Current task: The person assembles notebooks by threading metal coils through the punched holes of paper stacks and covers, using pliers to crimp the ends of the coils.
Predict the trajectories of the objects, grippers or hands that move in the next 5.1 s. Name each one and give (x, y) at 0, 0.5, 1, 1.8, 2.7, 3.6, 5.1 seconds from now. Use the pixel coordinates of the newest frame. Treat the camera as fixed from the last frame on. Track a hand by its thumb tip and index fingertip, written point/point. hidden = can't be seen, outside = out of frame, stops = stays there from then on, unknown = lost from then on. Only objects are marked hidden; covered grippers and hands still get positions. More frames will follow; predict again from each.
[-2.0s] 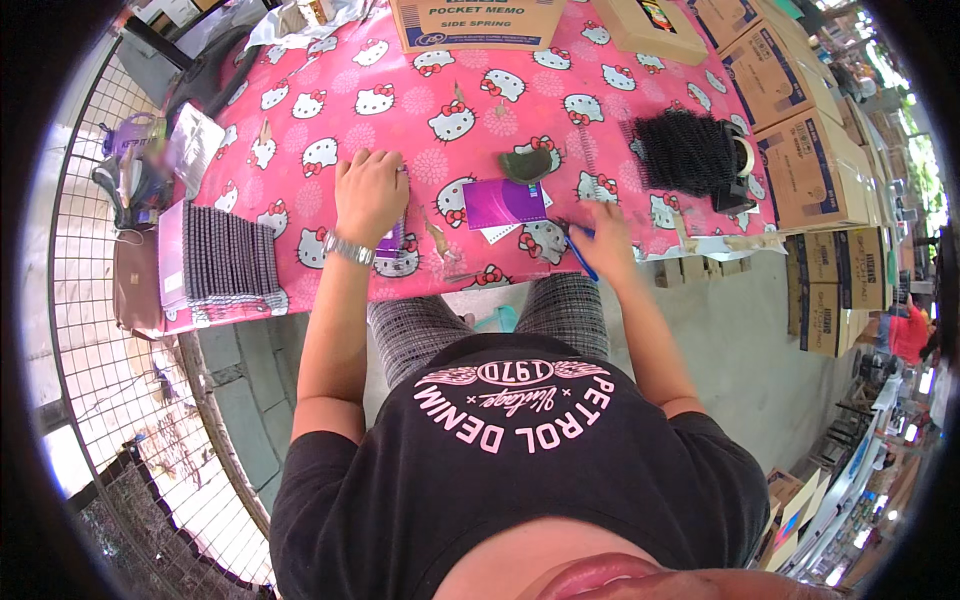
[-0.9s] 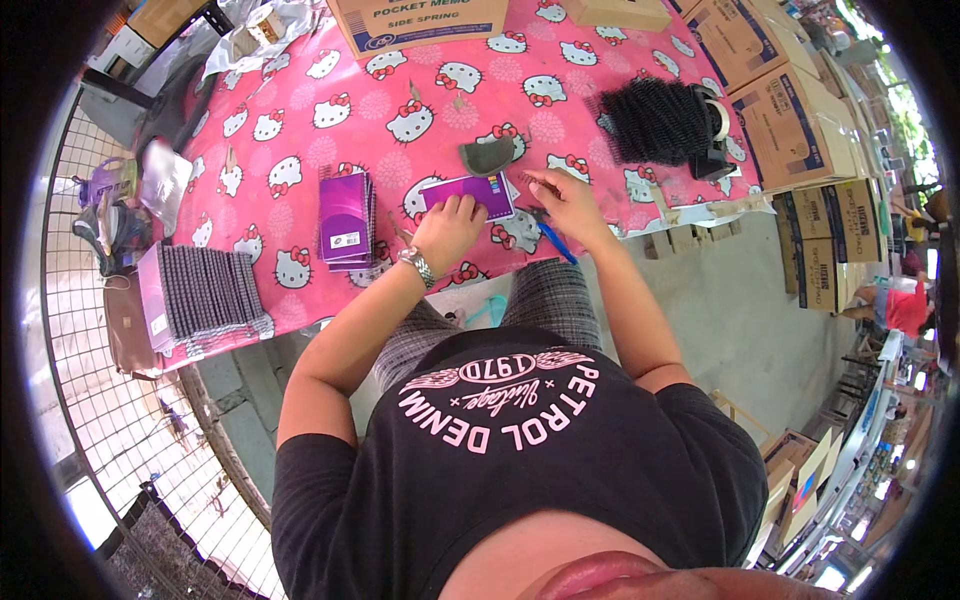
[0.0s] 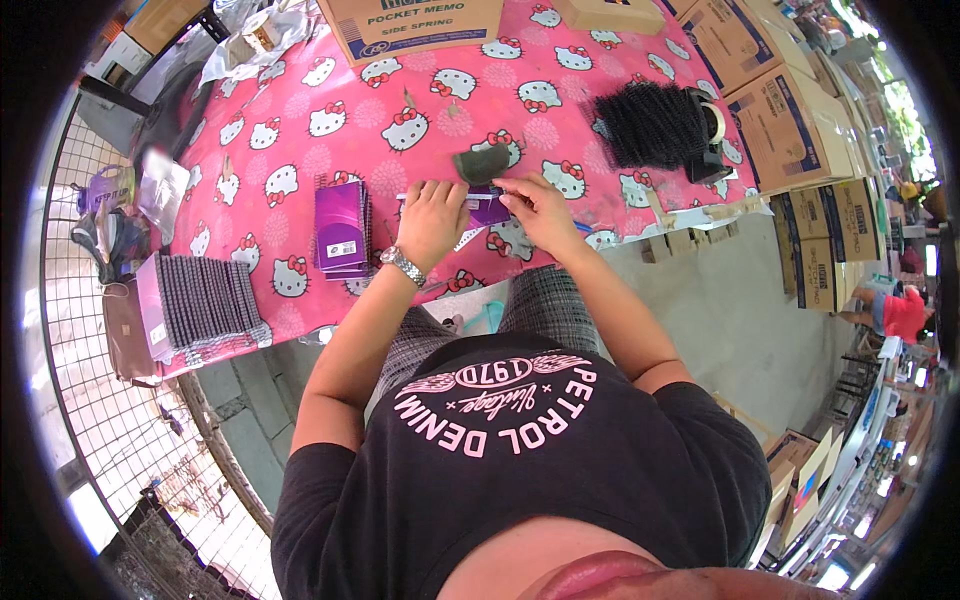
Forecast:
blue-handled pliers: (582, 228) (582, 228) (582, 228) (582, 228) (582, 228) (582, 228) (438, 224)
dark green rubber pad: (482, 163) (482, 163) (482, 163) (505, 199) (494, 187) (479, 175) (503, 147)
purple notebook: (462, 204) (458, 204) (460, 201) (455, 201) (462, 203) (465, 197) (458, 183)
black spiral coil: (499, 187) (490, 192) (498, 187) (486, 213) (481, 206) (465, 191) (453, 174)
left hand: (465, 205)/(461, 191) (475, 205)/(464, 193) (486, 203)/(482, 188) (480, 221)/(461, 203) (479, 220)/(467, 193) (444, 197)/(444, 178) (424, 209)/(421, 195)
right hand: (504, 201)/(497, 183) (498, 205)/(490, 190) (504, 204)/(503, 181) (524, 200)/(489, 192) (513, 197)/(488, 186) (498, 171)/(470, 167) (443, 238)/(444, 199)

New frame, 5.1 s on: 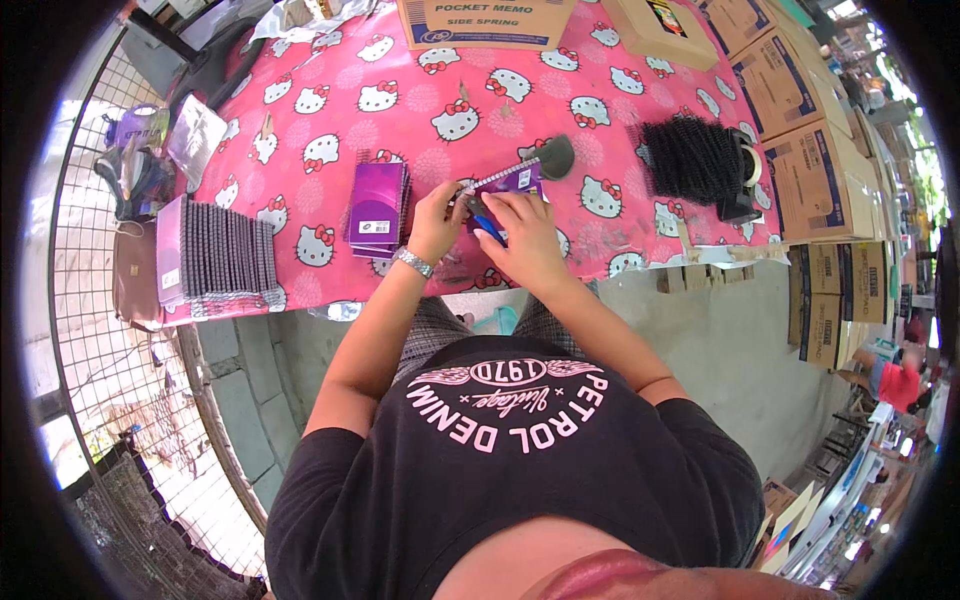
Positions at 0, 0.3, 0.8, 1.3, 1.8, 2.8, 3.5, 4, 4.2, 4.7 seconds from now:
blue-handled pliers: (483, 219) (484, 218) (480, 219) (616, 209) stops
purple notebook: (502, 183) (505, 182) (502, 179) (374, 193) stops
purple notebook: (515, 203) (515, 203) (515, 203) (515, 203) (520, 214) (499, 212) stops
black spiral coil: (499, 174) (502, 176) (499, 176) (352, 190) stops
black spiral coil: hidden hidden hidden hidden (653, 144) (536, 240) (537, 220) (531, 215) (532, 220) (531, 224)
left hand: (464, 202)/(463, 188) (464, 202)/(466, 186) (461, 202)/(464, 189) (355, 213)/(343, 204) (533, 254)/(535, 200) (516, 225)/(518, 207) (513, 227)/(508, 207) (510, 222)/(512, 213) (510, 221)/(512, 210) (513, 232)/(514, 218)
right hand: (481, 235)/(489, 196) (484, 233)/(490, 198) (483, 233)/(483, 212) (622, 174)/(626, 165) (653, 151)/(659, 134) (530, 256)/(547, 210) (545, 221)/(537, 207) (540, 227)/(535, 211) (537, 233)/(533, 217) (535, 219)/(536, 195)

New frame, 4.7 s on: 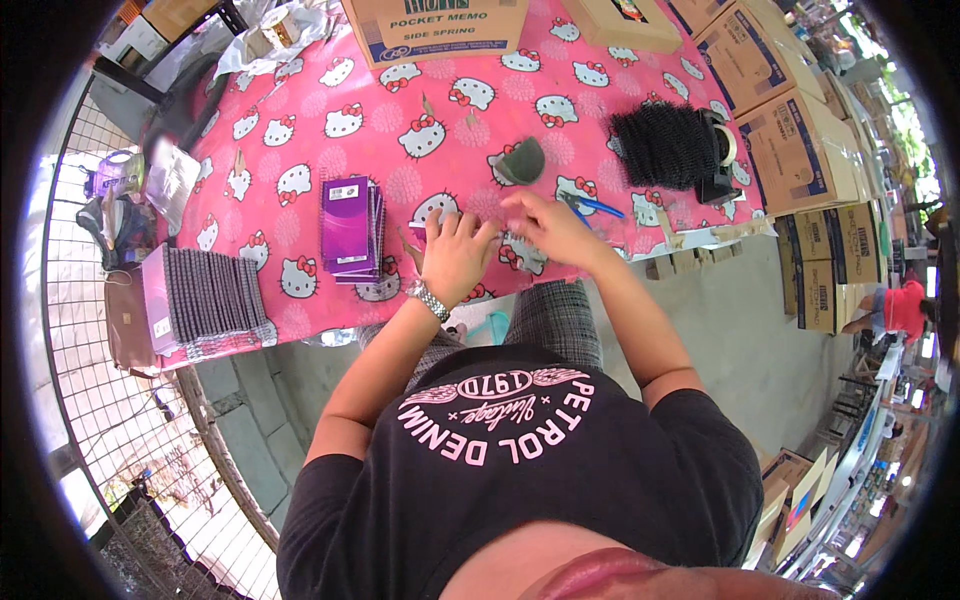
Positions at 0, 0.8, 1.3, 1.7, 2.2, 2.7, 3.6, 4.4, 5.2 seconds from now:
blue-handled pliers: (586, 206) (586, 206) (586, 206) (586, 206) (586, 206) (586, 206) (514, 255) (464, 267) (546, 222)
dark green rubber pad: (521, 162) (523, 230) (515, 247) (518, 245) (487, 216) (485, 211) (530, 175) stops
purple notebook: (462, 231) (485, 244) (484, 247) (482, 245) (474, 235) (477, 234) (470, 230) (453, 201) (382, 235)
small stack of purple spiral notebooks: (353, 231) (353, 231) (353, 231) (353, 231) (353, 231) (353, 231) (353, 231) (353, 231) (381, 240)
black spiral coil: (507, 231) (515, 250) (508, 257) (499, 247) (483, 230) (484, 224) (479, 213) (470, 191) (353, 235)
left hand: (490, 241)/(490, 227) (494, 255)/(479, 239) (493, 257)/(482, 232) (490, 255)/(480, 231) (463, 237)/(463, 218) (462, 230)/(454, 214) (450, 226)/(441, 220) (426, 226)/(425, 209) (369, 214)/(367, 203)
right hand: (510, 226)/(509, 201) (535, 244)/(506, 220) (542, 255)/(513, 228) (541, 253)/(515, 229) (506, 233)/(488, 214) (497, 228)/(482, 209) (514, 262)/(524, 228) (467, 252)/(461, 248) (391, 225)/(396, 211)

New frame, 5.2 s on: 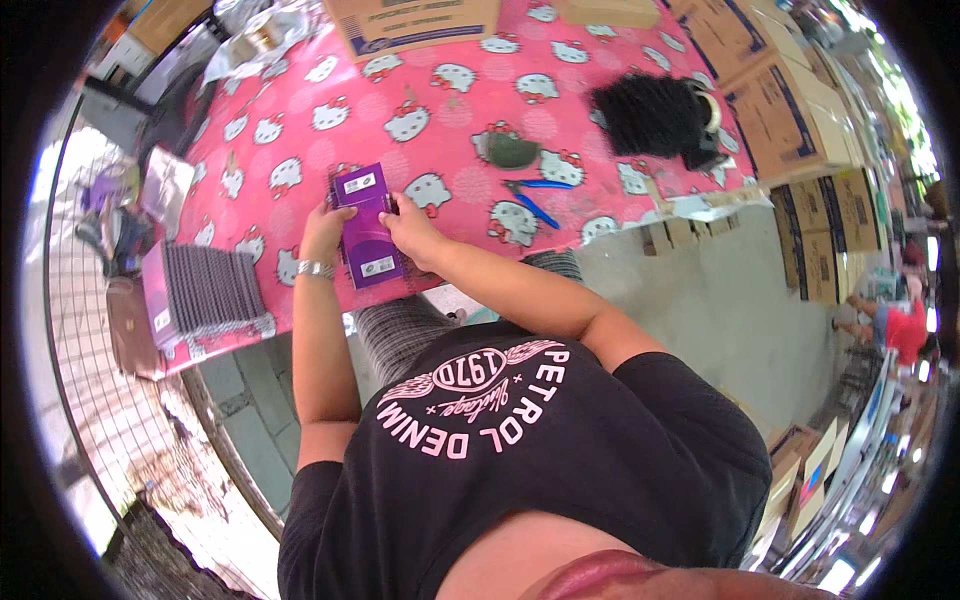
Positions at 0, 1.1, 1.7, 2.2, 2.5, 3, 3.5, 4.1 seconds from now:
small stack of purple spiral notebooks: (367, 229) (621, 211) (291, 209) (138, 309) (151, 297) (147, 299) (142, 312) (142, 312)
left hand: (354, 207)/(352, 197) (614, 238)/(620, 176) (280, 190)/(291, 175) (133, 259)/(148, 274) (140, 242)/(150, 259) (140, 267)/(141, 272) (264, 13)/outside outside
right hand: (376, 215)/(380, 202) (597, 226)/(635, 206) (322, 218)/(330, 200) (136, 311)/(171, 287) (134, 291)/(173, 263) (243, 156)/(235, 123) outside outside

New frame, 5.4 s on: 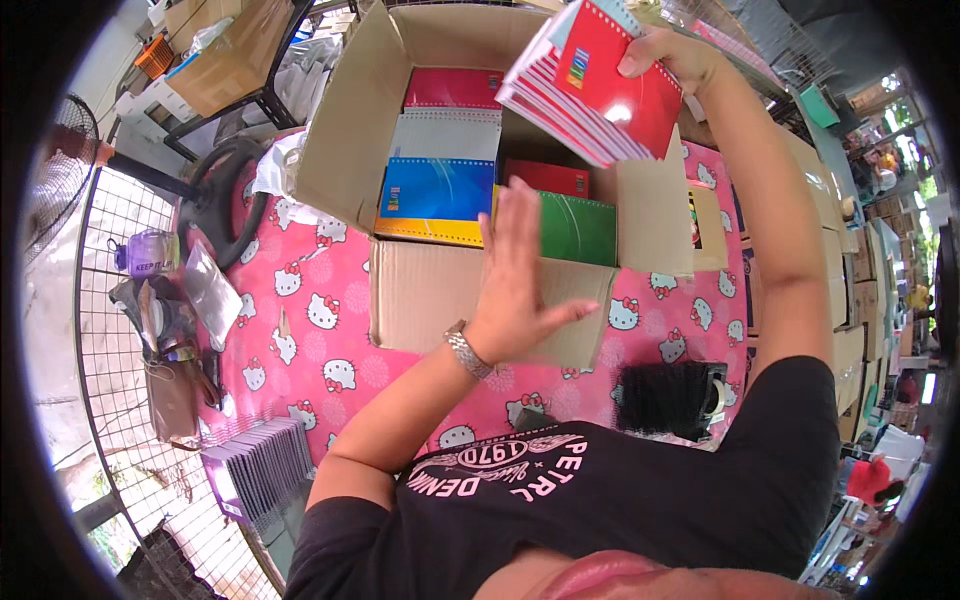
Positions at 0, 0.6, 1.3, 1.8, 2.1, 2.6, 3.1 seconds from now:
stack of red unbound notebooks: (597, 87) (367, 405) (452, 437) (458, 438) (464, 435) (468, 437) (444, 439)
stack of red unbound notebooks: (546, 178) (546, 178) (562, 177) (566, 179) (563, 168) (603, 114) (504, 397)
left hand: (585, 293)/(533, 196) (337, 402)/(357, 362) (462, 452)/(454, 403) (466, 455)/(462, 404) (466, 454)/(461, 409) (467, 455)/(466, 419) (444, 453)/(403, 411)
right hand: (610, 67)/(579, 61) (515, 142)/(514, 126) (552, 194)/(544, 197) (548, 193)/(541, 200) (544, 169)/(541, 174) (626, 65)/(606, 68) (524, 376)/(499, 364)

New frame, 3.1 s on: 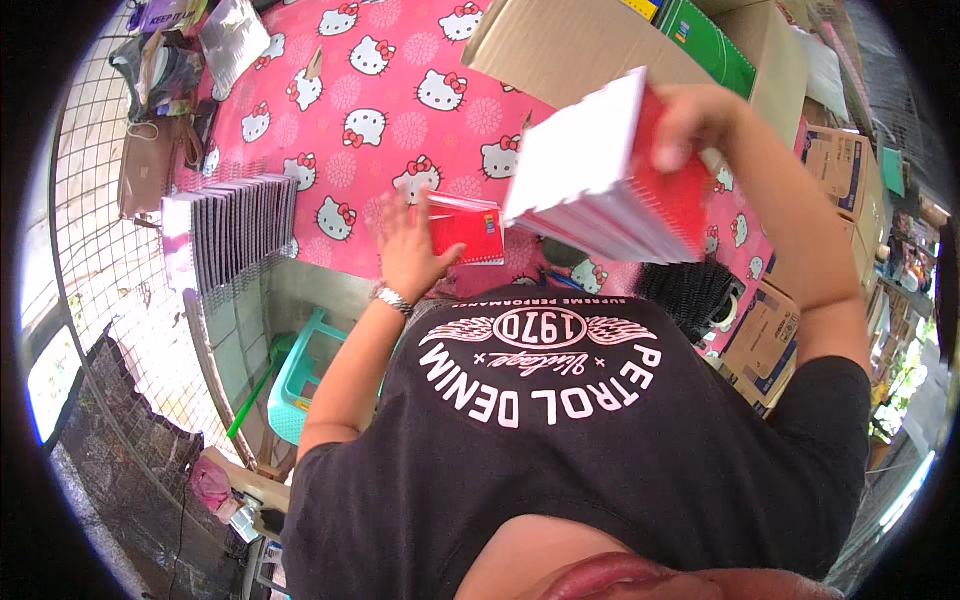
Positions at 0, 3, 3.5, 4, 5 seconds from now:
stack of red unbound notebooks: (612, 172) hidden hidden (465, 241) hidden
stack of red unbound notebooks: hidden (698, 38) (713, 19) (839, 89) (478, 257)
right hand: (646, 158)/(600, 144) (654, 29)/(653, 18) outside (888, 129)/(873, 84) (438, 257)/(431, 252)

